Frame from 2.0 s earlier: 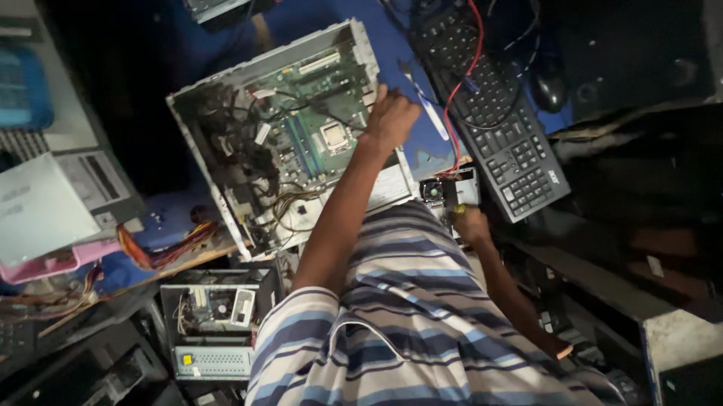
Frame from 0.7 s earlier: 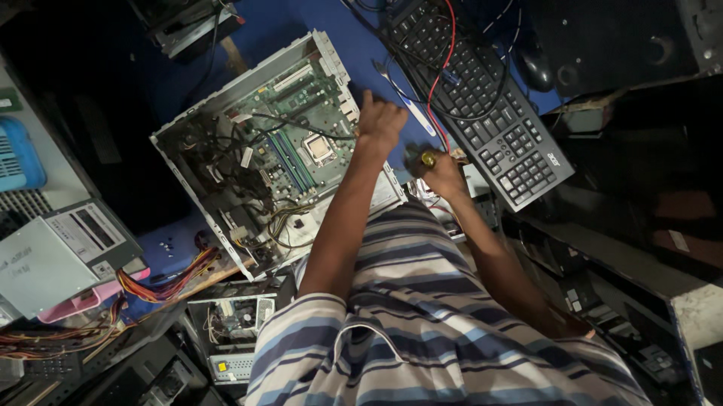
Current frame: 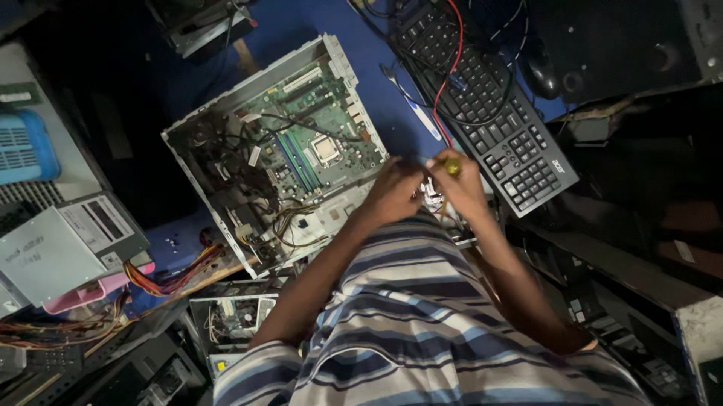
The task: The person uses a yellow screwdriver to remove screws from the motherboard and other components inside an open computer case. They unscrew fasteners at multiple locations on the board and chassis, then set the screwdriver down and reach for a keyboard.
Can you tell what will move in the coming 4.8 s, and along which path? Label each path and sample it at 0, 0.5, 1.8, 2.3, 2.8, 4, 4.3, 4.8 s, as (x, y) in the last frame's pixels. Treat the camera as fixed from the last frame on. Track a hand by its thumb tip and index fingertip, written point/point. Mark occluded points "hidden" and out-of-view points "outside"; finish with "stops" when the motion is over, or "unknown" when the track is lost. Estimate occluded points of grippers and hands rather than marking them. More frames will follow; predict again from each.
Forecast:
yellow screwdriver: (451, 169) (375, 173) (383, 184) (397, 151) (449, 151) (411, 177) (410, 182) (357, 218)
black data cable: (303, 125) (303, 125) (303, 125) (303, 125) (274, 139) (236, 239) (167, 309) (167, 309)
left hand: (421, 193)/(428, 179) (386, 184)/(384, 181) (391, 195)/(396, 190) (393, 190)/(394, 183) (293, 152)/(285, 146) (252, 252)/(278, 249) (262, 274)/(276, 290) (316, 224)/(307, 223)
right hand: (430, 167)/(432, 171) (364, 89)/(371, 93) (408, 106)/(403, 101) (389, 160)/(385, 157) (446, 137)/(441, 144) (413, 153)/(410, 183) (411, 157)/(410, 187) (434, 204)/(402, 232)

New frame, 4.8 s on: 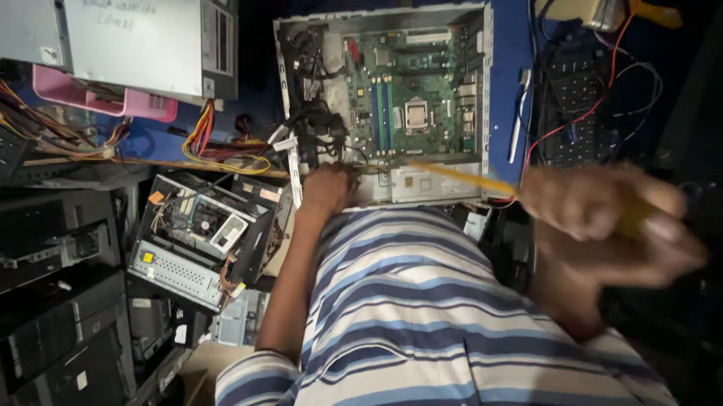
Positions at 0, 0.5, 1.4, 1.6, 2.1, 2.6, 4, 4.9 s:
yellow screwdriver: (542, 197) (425, 162) (375, 172) (343, 170) (349, 169) (343, 175) (337, 160) (342, 160)
left hand: (359, 180)/(347, 174) (355, 186)/(352, 177) (356, 187)/(351, 173) (356, 186)/(353, 168) (358, 175)/(353, 153) (358, 175)/(353, 179) (345, 176)/(347, 167) (360, 185)/(361, 170)
right hand: (667, 222)/(596, 230) (466, 159)/(453, 179) (381, 172)/(390, 189) (336, 194)/(359, 186) (335, 179)/(340, 180) (319, 184)/(334, 187) (308, 188)/(348, 182) (327, 203)/(340, 176)

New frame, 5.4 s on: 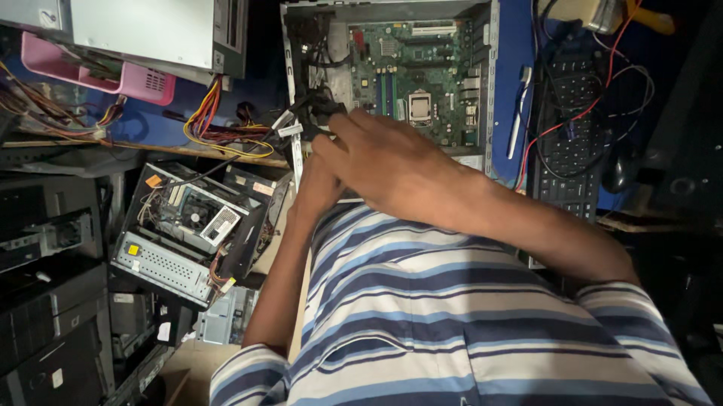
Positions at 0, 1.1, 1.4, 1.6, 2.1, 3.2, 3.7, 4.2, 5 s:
yellow and black power cable: hidden hidden hidden hidden hidden (303, 187) (297, 176) (294, 165) (302, 146)
left hand: (353, 170)/(349, 155) (351, 166)/(348, 161) (352, 168)/(349, 153) (349, 164)/(344, 153) (347, 161)/(338, 154) (267, 194)/(270, 198) (269, 159)/(275, 162) (266, 149)/(256, 148) (353, 174)/(351, 159)
right hand: (350, 171)/(328, 149) (355, 182)/(330, 159) (344, 187)/(338, 149) (354, 166)/(333, 144) (351, 167)/(341, 148) (331, 156)/(347, 126) (337, 145)/(349, 130) (338, 143)/(346, 125) (326, 154)/(333, 167)

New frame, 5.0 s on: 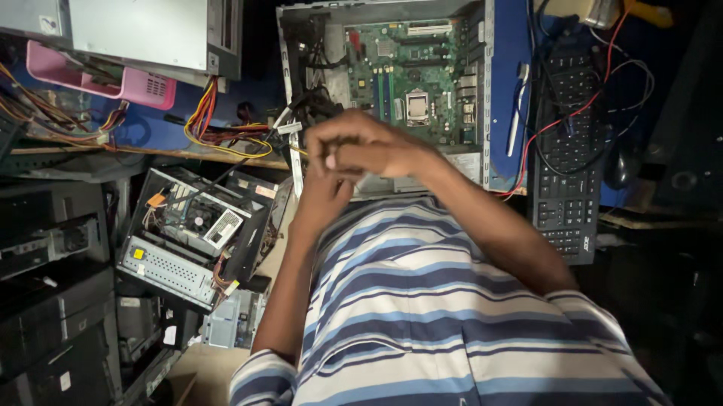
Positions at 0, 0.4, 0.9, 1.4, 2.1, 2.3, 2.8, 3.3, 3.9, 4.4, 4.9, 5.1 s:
yellow screwdriver: (337, 152) (356, 154) (367, 161) (361, 160) (365, 162) (364, 153) (358, 162) (363, 162) (352, 156) (345, 155) (346, 148) (356, 163)
right hand: (324, 158)/(332, 171) (318, 143)/(340, 166) (340, 141)/(360, 175) (349, 165)/(352, 167) (348, 150)/(360, 179) (347, 163)/(373, 179) (332, 173)/(371, 189) (344, 152)/(352, 173) (338, 165)/(347, 171) (340, 174)/(339, 149) (329, 152)/(332, 153) (332, 157)/(342, 171)

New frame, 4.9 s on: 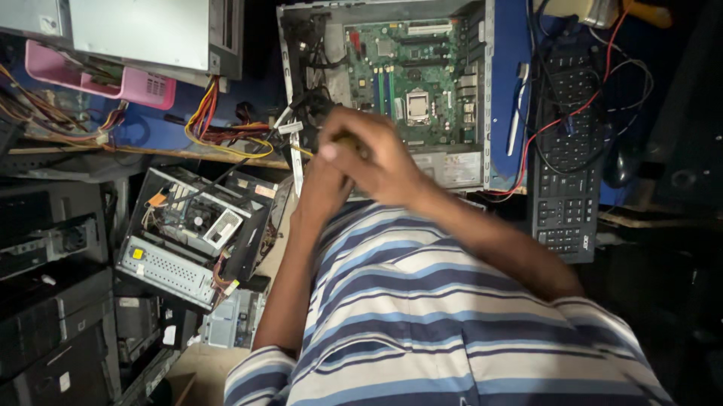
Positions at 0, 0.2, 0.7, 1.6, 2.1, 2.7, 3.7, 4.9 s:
yellow screwdriver: (348, 147) (358, 162) (351, 156) (346, 151) (347, 145) (350, 149) (354, 146) (396, 136)
right hand: (331, 151)/(335, 152) (335, 156)/(344, 170) (332, 166)/(341, 163) (323, 164)/(327, 156) (322, 176)/(341, 172) (327, 167)/(333, 168) (327, 165)/(359, 165) (371, 121)/(374, 144)

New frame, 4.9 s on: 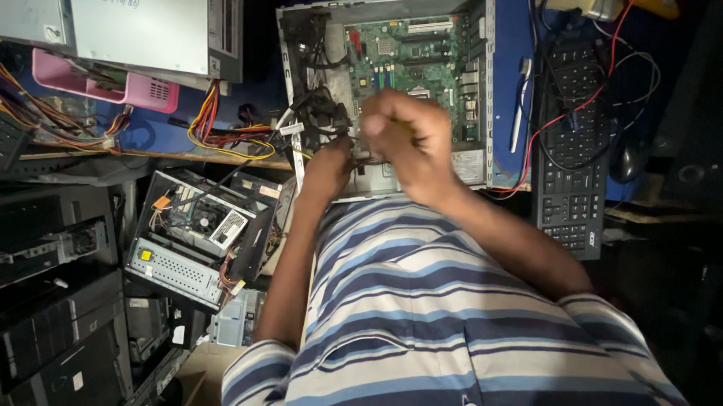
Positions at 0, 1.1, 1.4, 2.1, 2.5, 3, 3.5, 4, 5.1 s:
yellow screwdriver: (398, 133) (505, 207) (474, 202) (524, 200) (403, 163) (364, 169) (395, 178) (504, 168) (401, 36)
left hand: (349, 163)/(350, 148) (417, 187)/(420, 178) (435, 195)/(436, 187) (478, 219)/(482, 210) (429, 176)/(435, 179) (387, 172)/(395, 181) (416, 193)/(424, 196) (401, 194)/(411, 179) (354, 177)/(348, 169)
right hand: (373, 119)/(376, 141) (479, 202)/(479, 185) (454, 196)/(454, 183) (517, 181)/(517, 181) (531, 126)/(531, 119) (505, 128)/(510, 124) (447, 164)/(444, 142) (485, 157)/(479, 156) outside

